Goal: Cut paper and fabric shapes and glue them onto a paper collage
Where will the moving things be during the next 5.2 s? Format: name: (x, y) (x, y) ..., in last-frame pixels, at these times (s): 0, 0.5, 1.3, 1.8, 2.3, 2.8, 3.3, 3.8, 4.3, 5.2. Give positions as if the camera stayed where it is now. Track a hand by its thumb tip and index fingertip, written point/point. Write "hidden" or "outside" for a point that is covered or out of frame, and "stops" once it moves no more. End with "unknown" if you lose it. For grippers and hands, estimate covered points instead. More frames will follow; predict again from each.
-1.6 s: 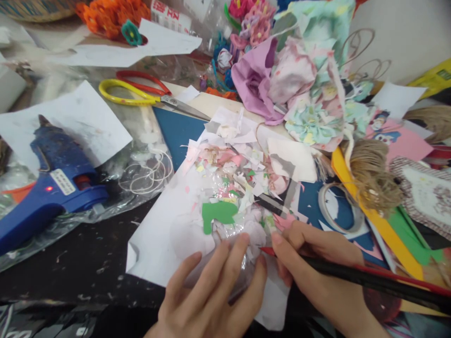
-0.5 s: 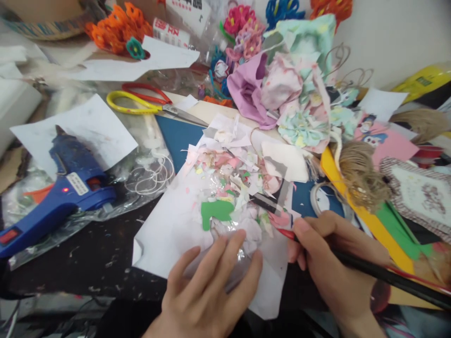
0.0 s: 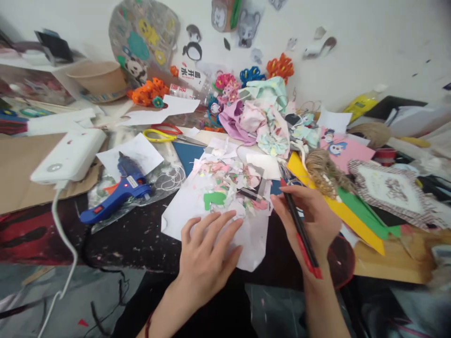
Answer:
red and black pen-style craft knife: (300, 230) (215, 188) (208, 218) (209, 219) (211, 205) (221, 193) stops
left hand: (235, 241)/(240, 223) (235, 200)/(230, 204) (231, 216)/(237, 208) (231, 218)/(238, 208) (230, 207)/(231, 201) (239, 196)/(232, 200) (237, 198)/(230, 200) stops
right hand: (276, 197)/(284, 190) (293, 202)/(281, 184) (261, 236)/(243, 226) (260, 235)/(243, 224) (261, 231)/(243, 223) (266, 232)/(244, 224) stops

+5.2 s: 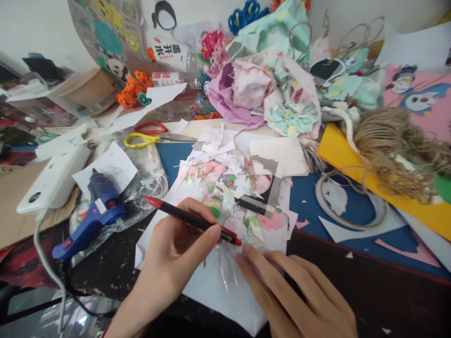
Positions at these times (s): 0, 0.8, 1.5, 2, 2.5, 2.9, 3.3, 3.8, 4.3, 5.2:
red and black pen-style craft knife: (194, 221) (194, 221) (192, 221) (215, 200) (219, 201) (218, 200) (217, 201) (217, 201) (200, 199) (220, 200)
left hand: (222, 225)/(214, 225) (222, 225)/(215, 225) (221, 223)/(213, 225) (232, 209)/(230, 216) (235, 211)/(233, 217) (234, 210)/(232, 216) (232, 209)/(229, 215) (234, 211)/(231, 215) (218, 204)/(216, 204) (233, 207)/(230, 217)
right hand: (275, 286)/(240, 260) (274, 289)/(242, 259) (276, 289)/(241, 260) (277, 294)/(241, 263) (276, 293)/(245, 261) (277, 292)/(243, 263) (275, 289)/(244, 262) (278, 291)/(244, 263) (283, 295)/(245, 263) (277, 299)/(235, 272)

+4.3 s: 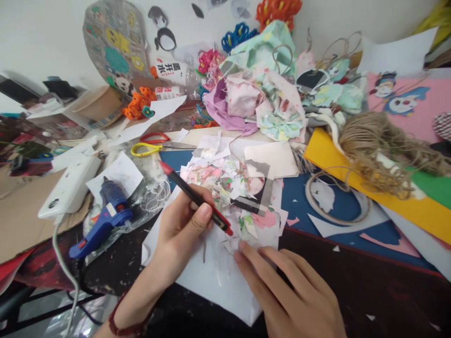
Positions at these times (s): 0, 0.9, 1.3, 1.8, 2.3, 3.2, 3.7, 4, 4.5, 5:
red and black pen-style craft knife: (197, 199) (214, 200) (220, 200) (223, 199) (223, 199) (215, 196) (218, 312) (319, 309) (294, 235) (291, 238)
left hand: (212, 203)/(212, 204) (225, 205)/(224, 215) (231, 206)/(228, 218) (234, 208)/(230, 217) (235, 207)/(230, 218) (227, 201)/(226, 211) (238, 309)/outside (212, 317)/(222, 288) (233, 298)/(234, 246) (234, 293)/(236, 243)
right hand: (272, 283)/(239, 257) (267, 287)/(230, 264) (269, 286)/(234, 260) (269, 283)/(235, 258) (271, 283)/(236, 258) (270, 284)/(236, 259) (263, 294)/(240, 284) (254, 228)/(259, 224) (233, 214)/(258, 242) (236, 219)/(255, 250)

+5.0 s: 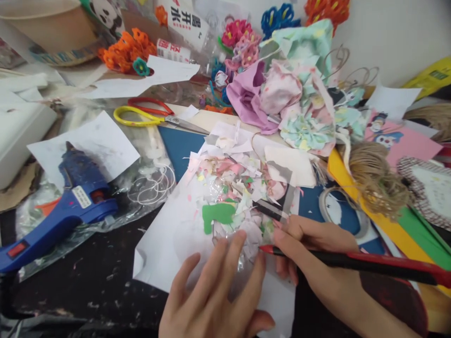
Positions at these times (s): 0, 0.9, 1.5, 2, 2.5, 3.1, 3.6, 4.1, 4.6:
red and black pen-style craft knife: (356, 262) (350, 260) (351, 260) (350, 260) (349, 259) stops
left hand: (278, 321)/(265, 255) (273, 316)/(262, 255) (272, 311)/(262, 254) (271, 307)/(262, 254) (269, 304)/(261, 253) (269, 303)/(261, 254) (268, 301)/(261, 253) (266, 299)/(262, 254) (265, 297)/(261, 254)

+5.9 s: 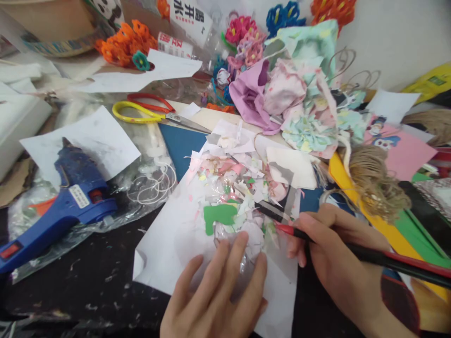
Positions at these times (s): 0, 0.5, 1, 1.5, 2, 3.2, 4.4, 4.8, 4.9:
red and black pen-style craft knife: (366, 254) (294, 214) (287, 224) (285, 217) stops
small white paper cutout with a drawing: (252, 237) (252, 237) (252, 237) (271, 234) hidden hidden hidden hidden hidden
left hand: (264, 295)/(265, 259) (266, 312)/(277, 275) (242, 243)/(238, 237) (259, 239)/(256, 240) unknown
right hand: (299, 216)/(317, 252) (313, 202)/(295, 189) (317, 227)/(291, 214) (338, 230)/(317, 220) unknown

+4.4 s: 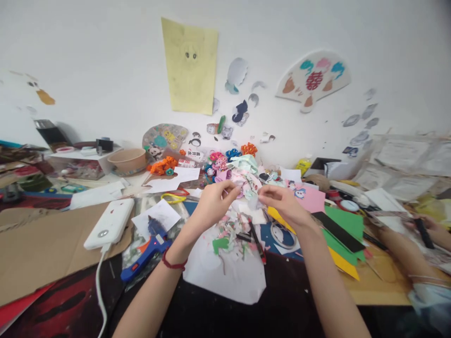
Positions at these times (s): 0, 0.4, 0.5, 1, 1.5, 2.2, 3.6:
small white paper cutout with a drawing: (250, 193) (278, 150) (277, 144) (265, 147) (258, 151) (254, 151) (259, 149)
left hand: (239, 189)/(238, 196) (273, 159)/(270, 159) (268, 151)/(268, 155) (254, 153)/(255, 157) (246, 156)/(249, 159) (242, 155)/(244, 158) (229, 151)/(233, 153)
right hand: (258, 197)/(260, 198) (287, 147)/(284, 151) (285, 142)/(282, 147) (274, 142)/(269, 145) (267, 152)/(268, 155) (265, 153)/(265, 156) (267, 150)/(266, 151)

